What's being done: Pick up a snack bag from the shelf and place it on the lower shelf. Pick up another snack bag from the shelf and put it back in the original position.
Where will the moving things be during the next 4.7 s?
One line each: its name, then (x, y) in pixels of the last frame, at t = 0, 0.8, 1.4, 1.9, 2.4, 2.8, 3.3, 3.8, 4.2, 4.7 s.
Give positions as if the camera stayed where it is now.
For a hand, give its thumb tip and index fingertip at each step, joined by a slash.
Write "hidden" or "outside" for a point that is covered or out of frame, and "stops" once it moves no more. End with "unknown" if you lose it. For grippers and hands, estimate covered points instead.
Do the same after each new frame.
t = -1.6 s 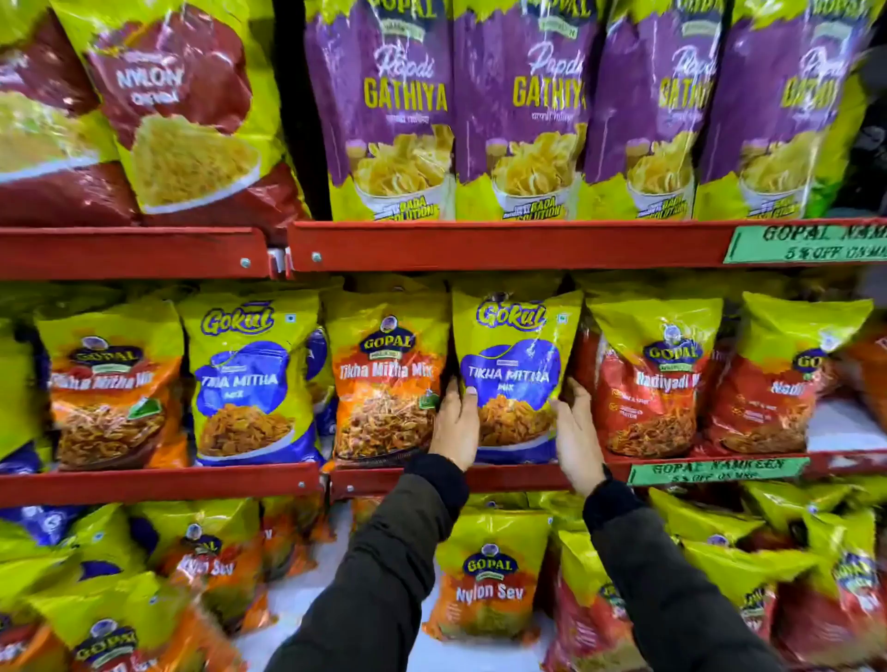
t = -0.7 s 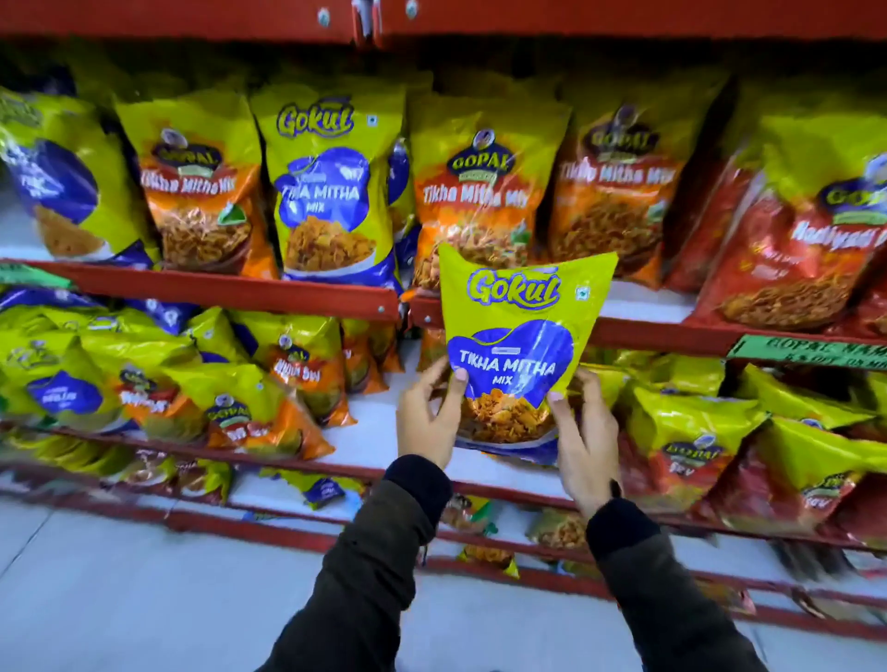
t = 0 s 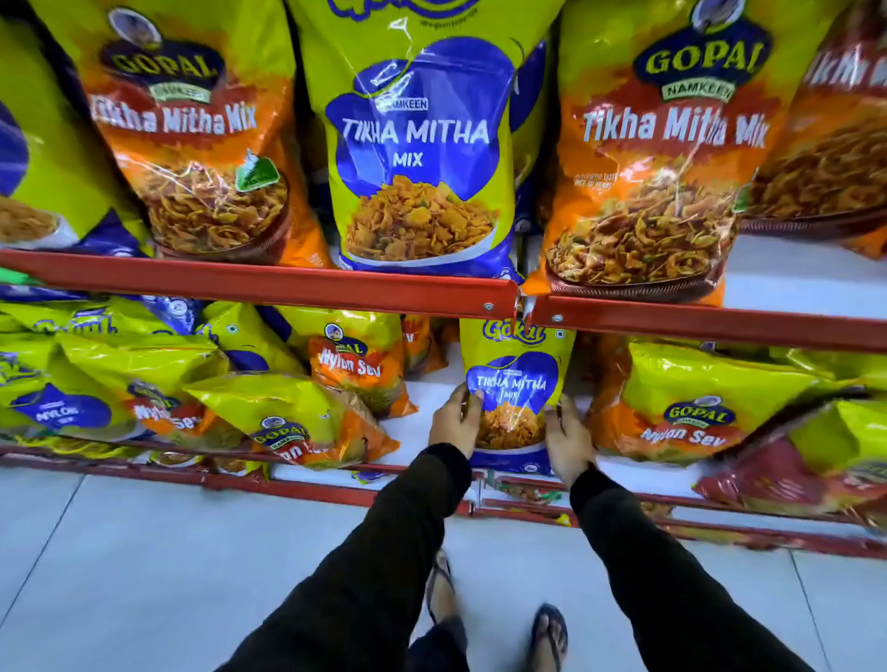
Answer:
yellow and blue Gokul Tikha Mitha Mix bag: (511, 389) (511, 417) (511, 417) (511, 417) (511, 417) (511, 417) (511, 417) (511, 417) (511, 417) (510, 408)
yellow and orange Gopal Tikha Mitha Mix bag: (187, 118) (187, 118) (187, 118) (192, 126) (131, 143) (419, 307) (645, 449) (755, 383) outside (860, 162)
left hand: (482, 393)/(476, 390) (471, 398)/(470, 357) (45, 72)/outside (55, 32)/(69, 70) outside (196, 171)/(249, 200) (521, 375)/(519, 441) (717, 287)/(717, 350) outside outside/(828, 35)
right hand: (547, 408)/(550, 399) (568, 411)/(566, 356) (218, 76)/(273, 12) (226, 34)/(280, 74) outside/(181, 35) (608, 203)/(566, 217) outside outside outside outside

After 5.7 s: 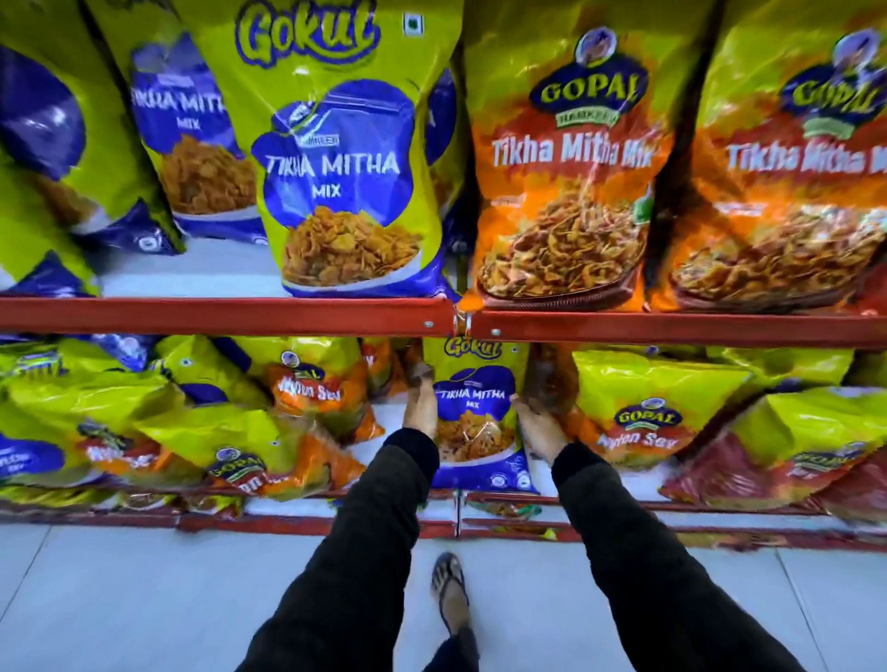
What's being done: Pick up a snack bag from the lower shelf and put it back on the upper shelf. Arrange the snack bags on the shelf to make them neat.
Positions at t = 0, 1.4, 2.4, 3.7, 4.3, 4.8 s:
yellow and blue Gokul Tikha Mitha Mix bag: (475, 406) (126, 223) (170, 168) (132, 163) stops
yellow and orange Gopal Tikha Mitha Mix bag: (793, 159) (793, 159) (793, 159) (793, 159) (788, 165) (755, 178)
left hand: (425, 368)/(433, 384) outside outside (237, 132)/(194, 6) (743, 96)/(762, 34) (717, 104)/(752, 58)
right hand: (504, 391)/(508, 403) (61, 247)/(173, 194) (148, 15)/(186, 50) (324, 113)/outside outside outside

